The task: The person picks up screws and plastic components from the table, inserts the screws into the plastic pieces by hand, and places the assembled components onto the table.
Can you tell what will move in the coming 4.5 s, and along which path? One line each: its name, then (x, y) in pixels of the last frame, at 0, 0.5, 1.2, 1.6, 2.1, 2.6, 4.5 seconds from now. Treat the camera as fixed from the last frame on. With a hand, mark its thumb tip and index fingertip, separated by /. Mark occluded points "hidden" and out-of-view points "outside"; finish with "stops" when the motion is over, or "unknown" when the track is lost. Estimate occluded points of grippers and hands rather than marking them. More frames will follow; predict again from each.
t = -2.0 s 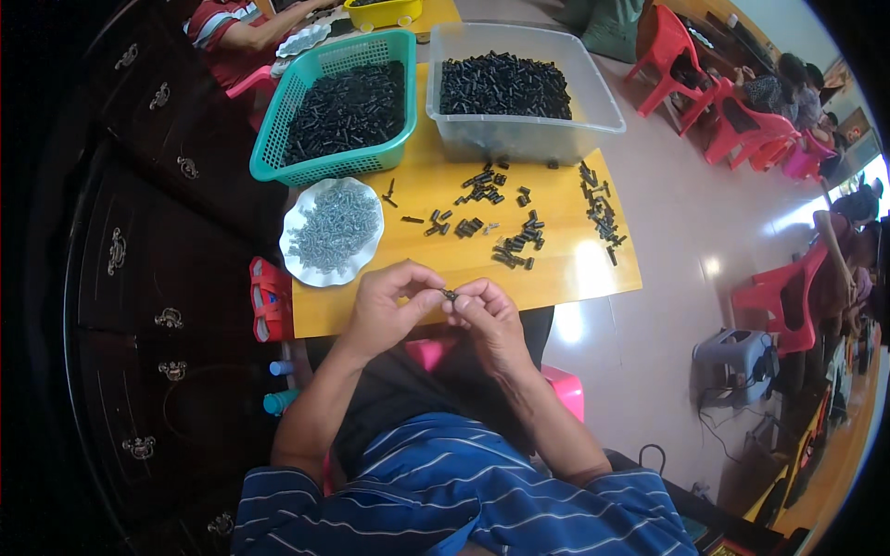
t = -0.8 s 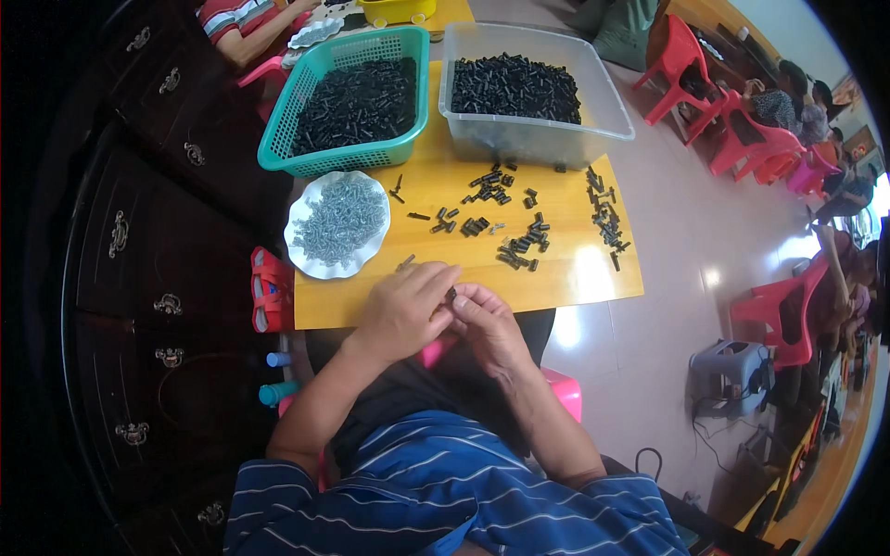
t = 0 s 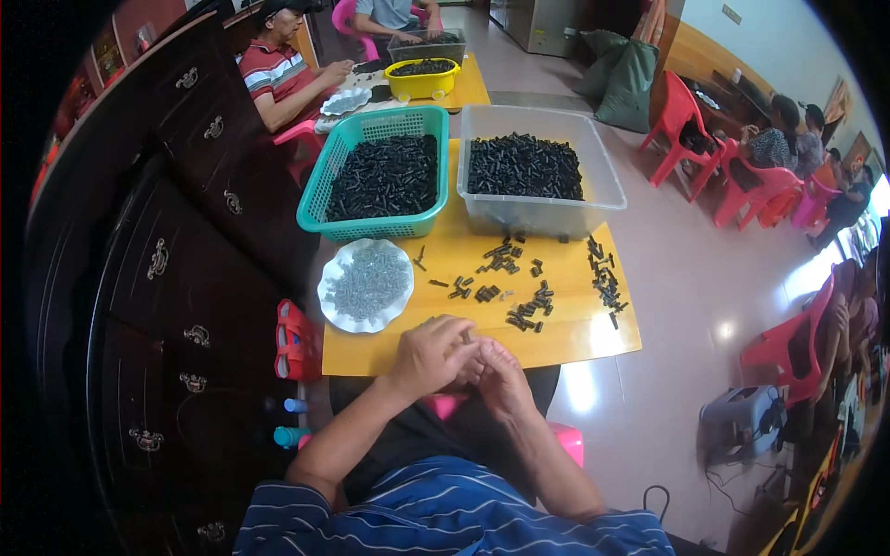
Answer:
left hand: (467, 340)/(470, 324) (400, 230)/(407, 208) (444, 285)/(441, 284) (442, 289)/(445, 283) (456, 295)/(463, 281) (444, 315)/(447, 302) (349, 374)/(365, 370)
right hand: (486, 343)/(472, 342) (488, 342)/(479, 342) (485, 344)/(479, 342) (482, 343)/(475, 342) (481, 343)/(475, 342) (481, 344)/(475, 342) (425, 399)/(407, 379)

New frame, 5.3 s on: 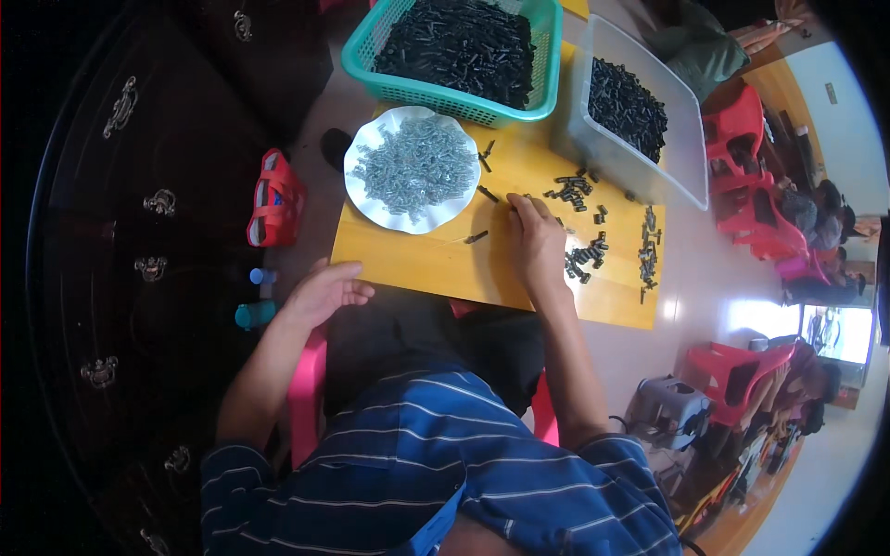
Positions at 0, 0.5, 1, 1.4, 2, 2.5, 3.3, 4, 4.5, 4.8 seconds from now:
yellow wooden table: (524, 181) (524, 181) (525, 180) (525, 178) (518, 168) (520, 166) (525, 163) (529, 164) (521, 152) (530, 164)
left hand: (357, 262)/(366, 257) (352, 233)/(365, 218) (361, 237)/(369, 213) (364, 234)/(374, 212) (358, 228)/(367, 208) stops
right hand: (515, 210)/(514, 196) (590, 248)/(602, 225) (660, 292)/(646, 292) (662, 290)/(650, 293) (662, 273)/(642, 283) (660, 267)/(639, 275) (659, 264)/(639, 270) (660, 268)/(639, 273) stops

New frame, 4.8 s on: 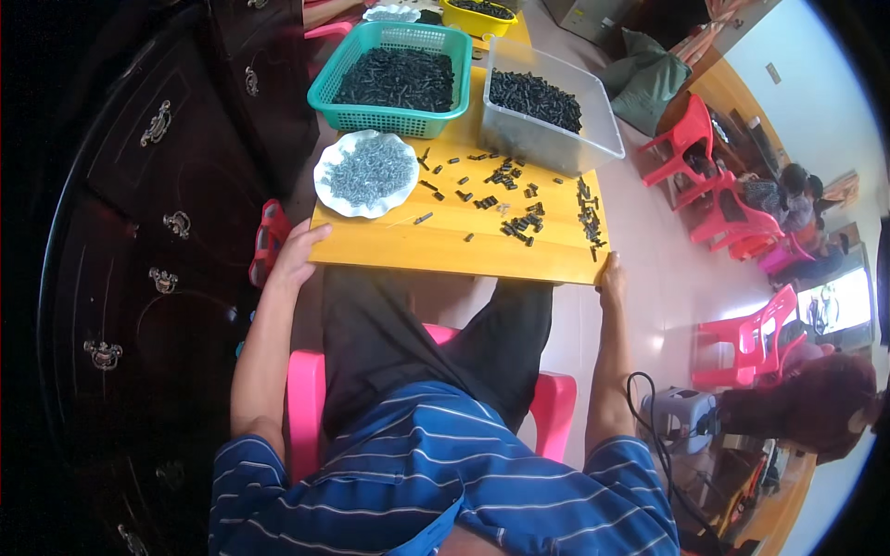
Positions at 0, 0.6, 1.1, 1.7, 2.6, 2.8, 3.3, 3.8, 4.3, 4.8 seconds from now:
left hand: (328, 224)/(336, 213) (322, 228)/(330, 214) (406, 256)/(406, 239) (462, 233)/(461, 227) (492, 219)/(497, 210) (495, 216)/(500, 209) (497, 216)/(501, 209) (463, 219)/(470, 207) (430, 230)/(435, 219) (427, 240)/(431, 231)
right hand: (615, 246)/(599, 263) (615, 256)/(600, 271) (537, 277)/(538, 269) (509, 263)/(514, 259) (517, 244)/(524, 234) (515, 244)/(522, 234) (516, 241)/(521, 237) (508, 241)/(514, 241) (514, 240)/(520, 238) (516, 248)/(522, 244)

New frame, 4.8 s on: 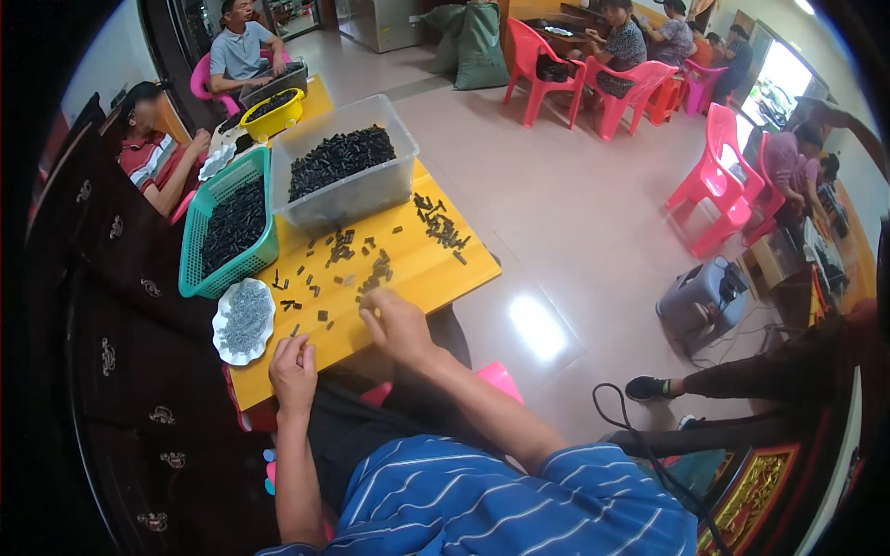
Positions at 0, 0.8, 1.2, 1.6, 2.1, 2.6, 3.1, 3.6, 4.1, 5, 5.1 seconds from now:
left hand: (308, 344)/(306, 336) (328, 326)/(324, 317) (330, 317)/(328, 315) (345, 301)/(342, 297) (350, 290)/(349, 280) (354, 289)/(352, 280) (358, 284)/(354, 281) (347, 294)/(349, 287) (350, 303)/(345, 284) (339, 309)/(337, 302) (340, 310)/(340, 304)
right hand: (367, 308)/(371, 301) (377, 290)/(373, 284) (377, 287)/(375, 283) (382, 283)/(380, 282) (383, 280)/(381, 280) (381, 281)/(377, 281) (380, 280)/(379, 279) (377, 288)/(373, 284) (369, 300)/(367, 298) stops

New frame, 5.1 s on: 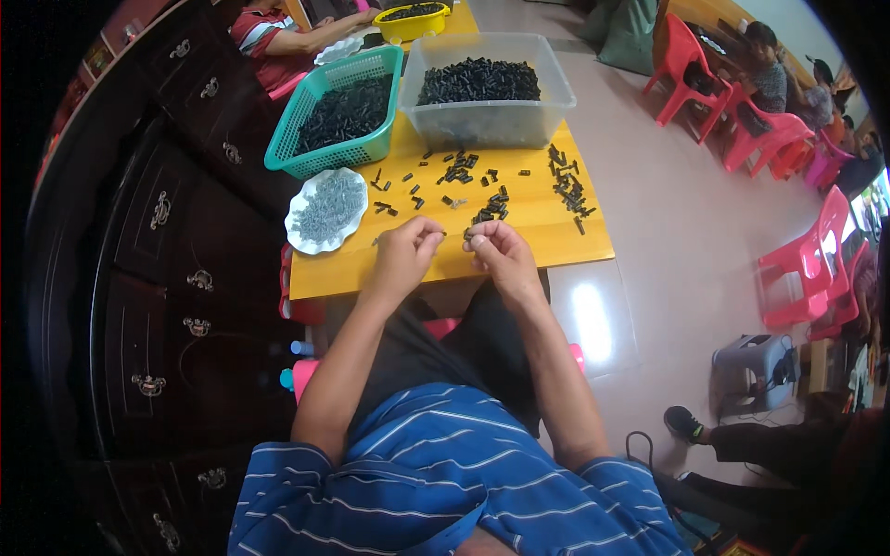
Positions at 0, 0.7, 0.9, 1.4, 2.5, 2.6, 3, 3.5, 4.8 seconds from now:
small black plastic sleeve: (467, 236) (455, 249) (452, 250) (460, 240) (427, 237) hidden hidden hidden hidden
left hand: (436, 234)/(436, 228) (441, 245)/(442, 239) (443, 246)/(443, 242) (455, 251)/(451, 215) (433, 245)/(435, 229) (417, 252)/(422, 243) (344, 139)/(343, 120) (443, 205)/(447, 193) (457, 197)/(457, 193)
right hand: (474, 234)/(470, 231) (462, 246)/(460, 242) (456, 249)/(455, 244) (464, 241)/(459, 242) (474, 236)/(460, 239) (479, 233)/(468, 237) (471, 236)/(463, 244) (464, 239)/(459, 247) (494, 218)/(487, 222)

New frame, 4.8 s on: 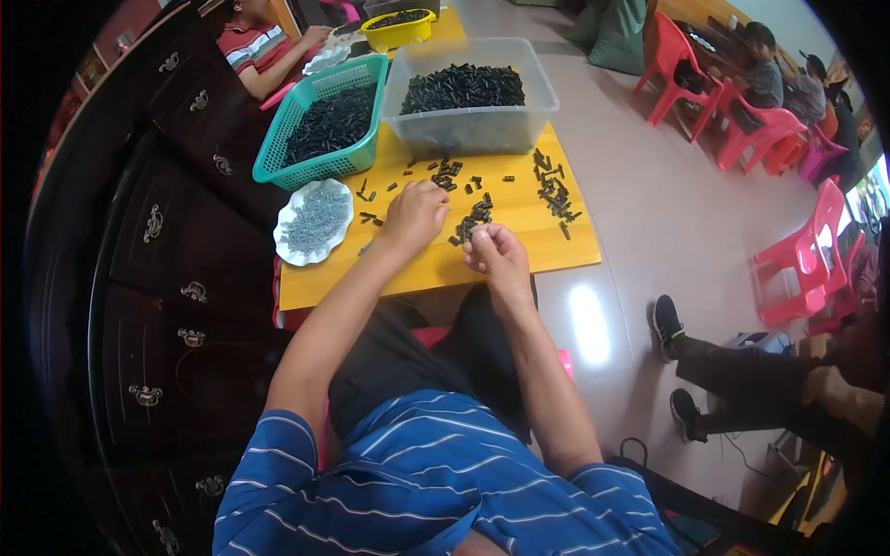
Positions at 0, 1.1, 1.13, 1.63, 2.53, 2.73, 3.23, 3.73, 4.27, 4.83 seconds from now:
small silver screw: hidden (454, 243) (454, 244) (438, 264) hidden hidden hidden hidden hidden hidden
left hand: (445, 204)/(445, 200) (449, 241)/(451, 236) (449, 242)/(450, 236) (429, 258)/(430, 255) (443, 255)/(440, 258) (440, 257)/(437, 261) (434, 262)/(433, 263) (437, 265)/(436, 268) (421, 250)/(422, 254) (439, 261)/(438, 256)
right hand: (480, 226)/(474, 230) (462, 241)/(455, 247) (462, 242)/(455, 247) (444, 258)/(441, 264) (455, 259)/(455, 265) (450, 262)/(450, 269) (455, 259)/(453, 266) (479, 190)/(481, 192) (453, 240)/(453, 251) (451, 259)/(447, 273)

